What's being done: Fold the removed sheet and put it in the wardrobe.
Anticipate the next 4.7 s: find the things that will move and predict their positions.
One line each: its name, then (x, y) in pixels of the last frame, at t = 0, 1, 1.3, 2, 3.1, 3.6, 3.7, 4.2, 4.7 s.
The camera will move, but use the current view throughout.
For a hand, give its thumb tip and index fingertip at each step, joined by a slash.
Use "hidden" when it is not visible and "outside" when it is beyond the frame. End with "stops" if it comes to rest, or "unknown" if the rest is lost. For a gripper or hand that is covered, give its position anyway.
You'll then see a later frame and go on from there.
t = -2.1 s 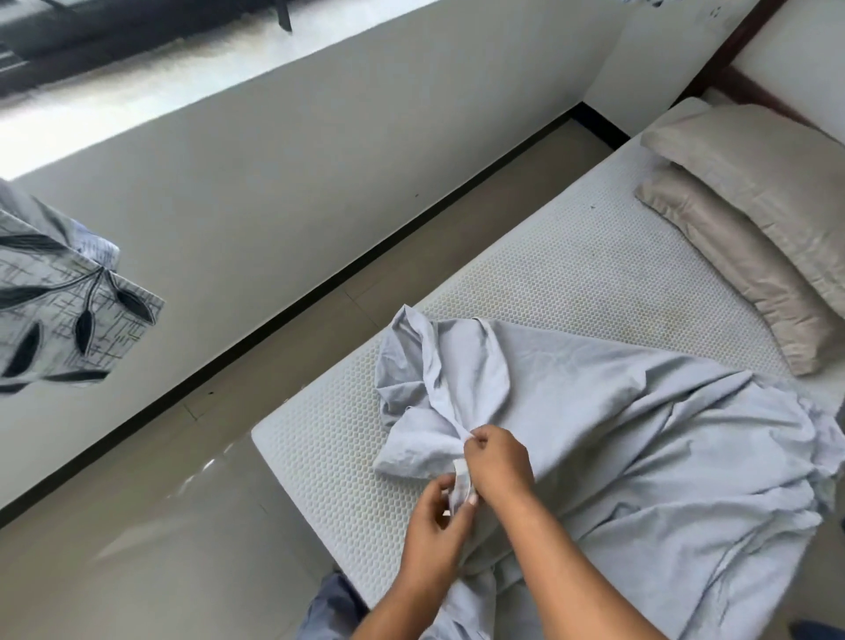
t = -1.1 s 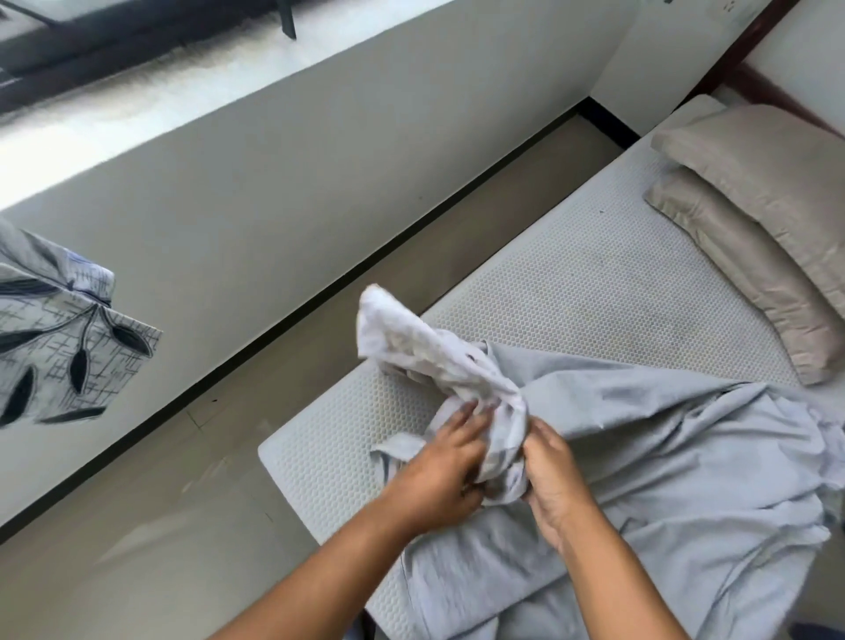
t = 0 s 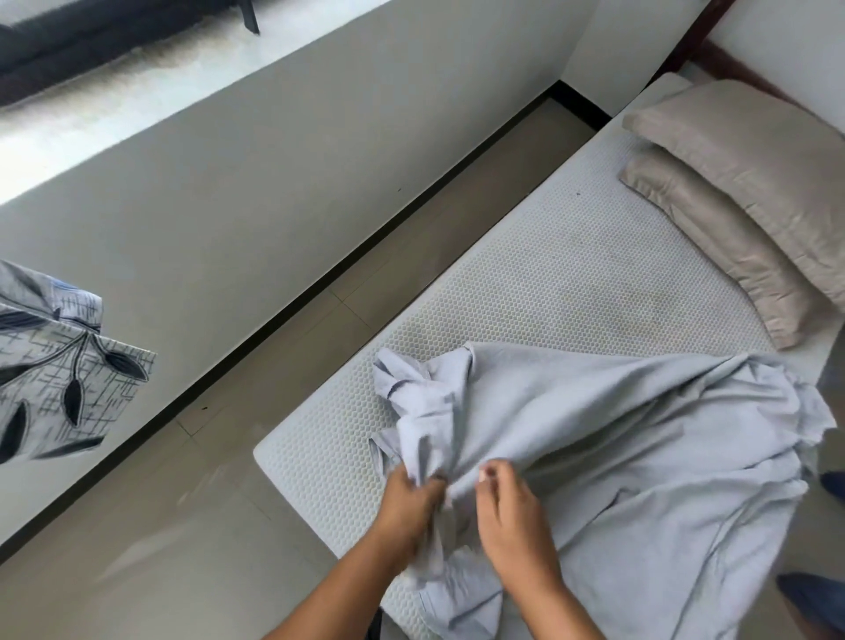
light grey bed sheet: (601, 475) (612, 499) (709, 520) outside outside outside outside hidden outside
left hand: (441, 482)/(448, 469) (460, 403)/(468, 421) (586, 436)/(580, 433) (619, 511)/(655, 540) outside outside unknown
right hand: (475, 472)/(475, 473) (524, 506)/(523, 515) (606, 506)/(594, 512) (771, 499)/(730, 509) (809, 561)/outside outside outside unknown

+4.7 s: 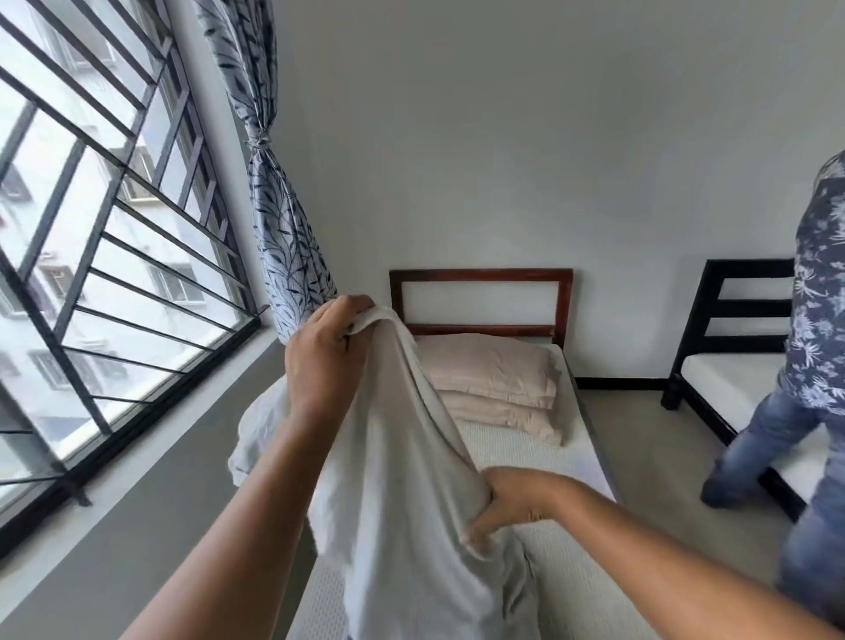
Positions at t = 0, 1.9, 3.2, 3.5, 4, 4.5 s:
light grey bed sheet: (403, 488) (414, 518) (445, 587) (459, 611) (425, 577) (461, 490)
left hand: (365, 323)/(367, 305) (284, 333)/(298, 324) (219, 390)/(237, 384) (381, 527)/(369, 458) (400, 444)/(411, 435) (369, 374)/(374, 361)
right hand: (462, 551)/(460, 517) (460, 460)/(468, 462) (552, 428)/(581, 445) (527, 398)/(530, 418) (468, 544)/(455, 498) (574, 273)/(590, 276)

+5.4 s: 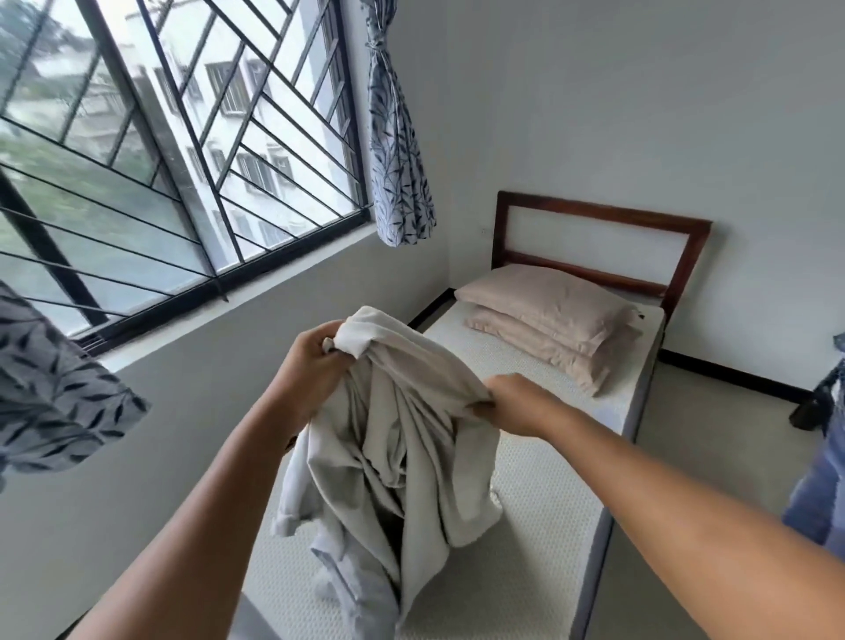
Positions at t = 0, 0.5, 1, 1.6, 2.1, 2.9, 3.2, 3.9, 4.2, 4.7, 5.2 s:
light grey bed sheet: (389, 455) (406, 430) (507, 425) (531, 409) (503, 340) (521, 342) (487, 378) (531, 419) (528, 421) (542, 385) (481, 242)
left hand: (364, 351)/(369, 343) (340, 366)/(335, 349) (277, 293)/(282, 289) (367, 381)/(360, 386) (351, 195)/(351, 181) (345, 249)/(367, 257) (297, 325)/(312, 336) (520, 383)/(479, 358) (492, 402)/(479, 394) (425, 413)/(429, 415) (401, 163)/(339, 143)
right hand: (472, 405)/(486, 411) (498, 274)/(503, 286) (645, 132)/(629, 159) (526, 265)/(545, 283) (545, 110)/(545, 115) (495, 199)/(497, 212) (464, 241)/(462, 251) (465, 359)/(471, 391) (492, 373)/(491, 388) (534, 316)/(524, 311) (515, 107)/(510, 107)

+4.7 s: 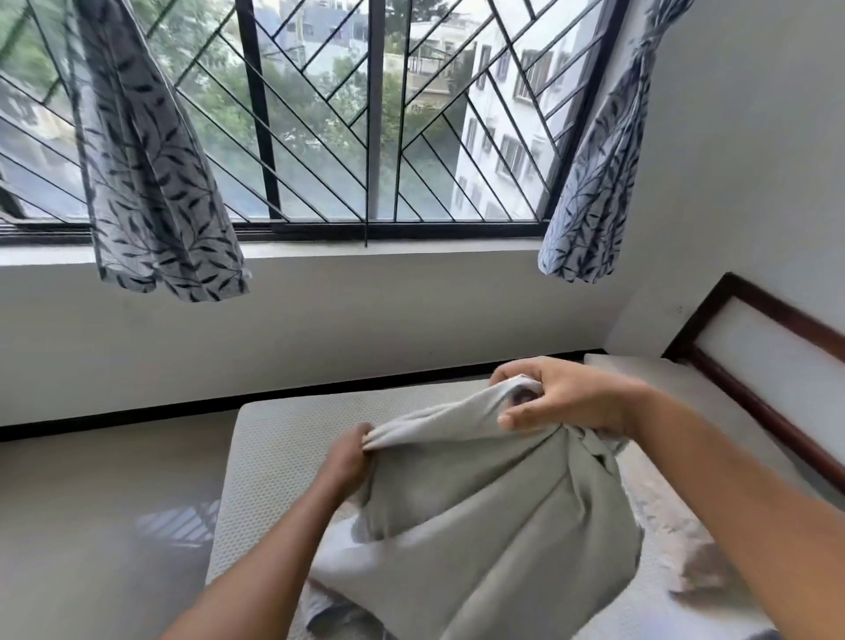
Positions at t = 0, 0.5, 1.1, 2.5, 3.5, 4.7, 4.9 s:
light grey bed sheet: (488, 521) (511, 301) (528, 349) (496, 470) (519, 470) (548, 429) (555, 439)
left hand: (376, 444)/(378, 449) (409, 152)/(365, 108) (345, 200)/(362, 202) (433, 290)/(429, 292) (518, 325)/(516, 325) (484, 291)/(481, 258) (461, 277)/(461, 277)
right hand: (498, 431)/(501, 417) (691, 144)/(693, 144) (640, 226)/(658, 231) (544, 382)/(564, 382) (532, 371)/(534, 359) (622, 281)/(620, 330) (606, 276)/(608, 336)

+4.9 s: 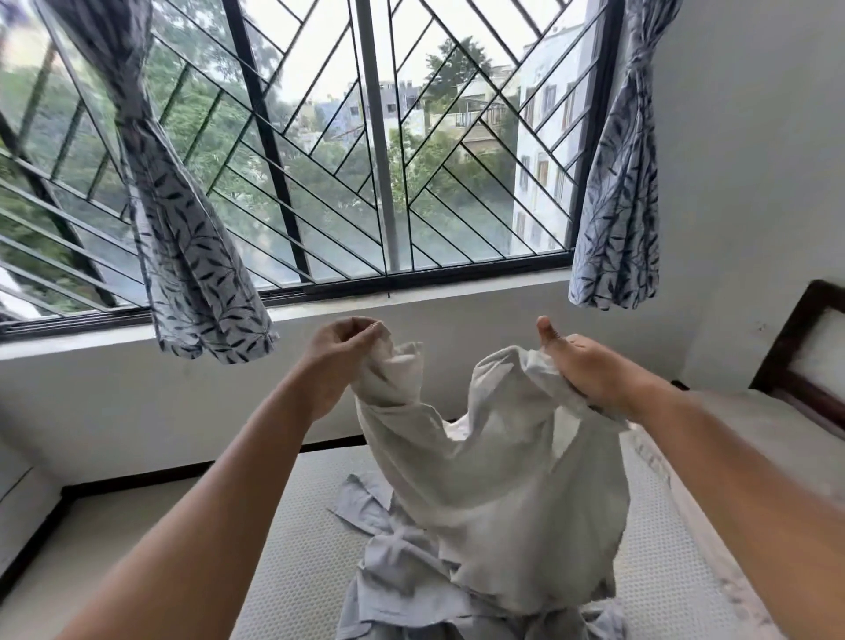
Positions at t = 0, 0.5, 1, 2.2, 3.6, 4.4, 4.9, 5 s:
light grey bed sheet: (488, 508) (460, 517) (379, 494) (342, 444) (396, 459) (443, 442) (470, 446) (474, 454)
left hand: (385, 332)/(389, 332) (422, 389)/(421, 392) (285, 311)/(300, 316) (283, 297)/(282, 287) (409, 324)/(394, 318) (369, 341)/(348, 299) (455, 324)/(462, 312) (464, 327)/(473, 317)
right hand: (533, 318)/(552, 383) (459, 437)/(477, 421) (416, 519)/(435, 514) (457, 329)/(453, 354) (345, 267)/(361, 283) (586, 226)/(562, 256) (506, 325)/(525, 330) (500, 341)/(520, 350)

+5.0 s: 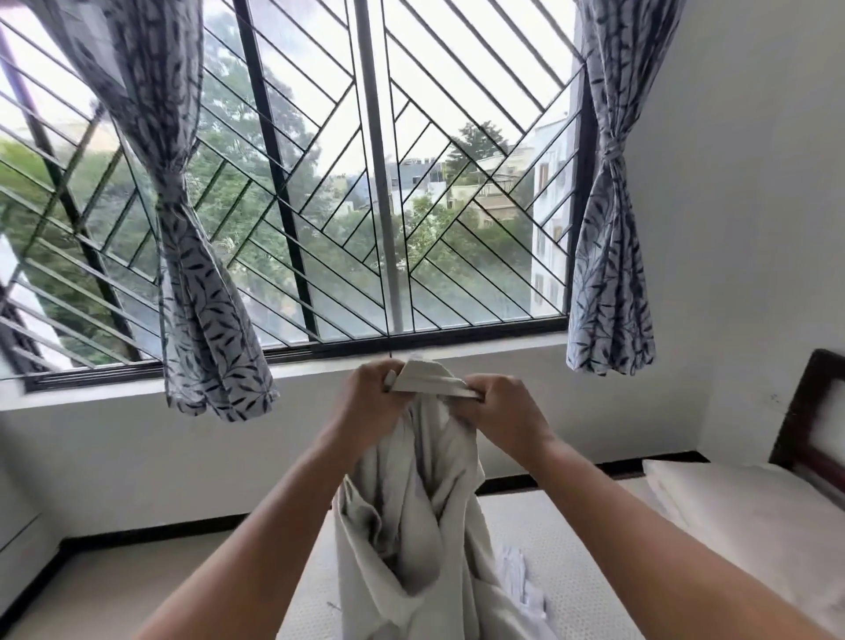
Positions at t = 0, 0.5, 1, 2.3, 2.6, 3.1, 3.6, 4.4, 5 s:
light grey bed sheet: (416, 515) (433, 495) (440, 498) outside outside outside outside (483, 637) outside
left hand: (415, 391)/(422, 382) (388, 358)/(395, 356) (425, 426)/(396, 376) (295, 506)/(281, 535) (271, 539)/(271, 538) (291, 571)/(285, 587) (379, 544)/(380, 552) (456, 586)/(435, 549) (395, 524)/(398, 554)
right hand: (445, 405)/(466, 414) (522, 437)/(512, 444) (471, 339)/(458, 344) (481, 554)/(441, 512) (421, 520)/(418, 505) (407, 575)/(416, 608) (382, 597)/(386, 584) (446, 525)/(443, 548) (484, 591)/(492, 563)

